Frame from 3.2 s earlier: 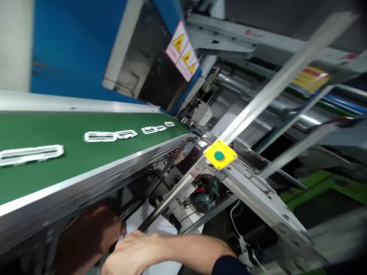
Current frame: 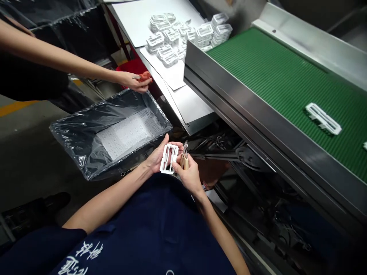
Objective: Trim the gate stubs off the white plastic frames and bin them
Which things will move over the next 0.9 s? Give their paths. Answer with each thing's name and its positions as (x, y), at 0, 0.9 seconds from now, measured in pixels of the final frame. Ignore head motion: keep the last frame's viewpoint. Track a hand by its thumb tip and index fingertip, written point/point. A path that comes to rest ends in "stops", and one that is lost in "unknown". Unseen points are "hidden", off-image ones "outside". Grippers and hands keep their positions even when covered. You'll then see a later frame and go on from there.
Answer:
beige-handled cutting pliers: (185, 157) (189, 102)
left hand: (168, 135)/(181, 145) (121, 138)/(121, 142)
right hand: (174, 163)/(178, 162) (185, 103)/(194, 101)

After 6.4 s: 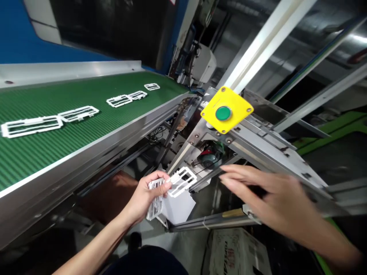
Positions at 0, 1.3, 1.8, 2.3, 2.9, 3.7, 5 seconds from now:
stack of white plastic frames: (155, 200) hidden hidden outside outside outside outside
right hand: (224, 189)/(217, 168) (247, 116)/(244, 121) (260, 109)/(254, 104) (130, 192)/(88, 200) outside outside outside

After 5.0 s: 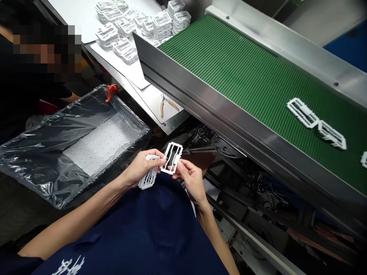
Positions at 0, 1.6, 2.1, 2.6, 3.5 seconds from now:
beige-handled cutting pliers: (166, 103) (166, 103) (169, 117) (172, 135) (177, 171)
stack of white plastic frames: (149, 173) (166, 156) (151, 158) (135, 160) (148, 162)
white plastic frame: (171, 158) (167, 175) (152, 180) (136, 184) (151, 183)
left hand: (168, 161)/(165, 161) (174, 168)/(169, 169) (126, 155)/(125, 156) (145, 172)/(143, 172) (157, 167)/(154, 171)
right hand: (179, 163)/(174, 161) (184, 157)/(179, 155) (132, 102)/(135, 95) (169, 133)/(166, 137) (187, 176)/(180, 165)

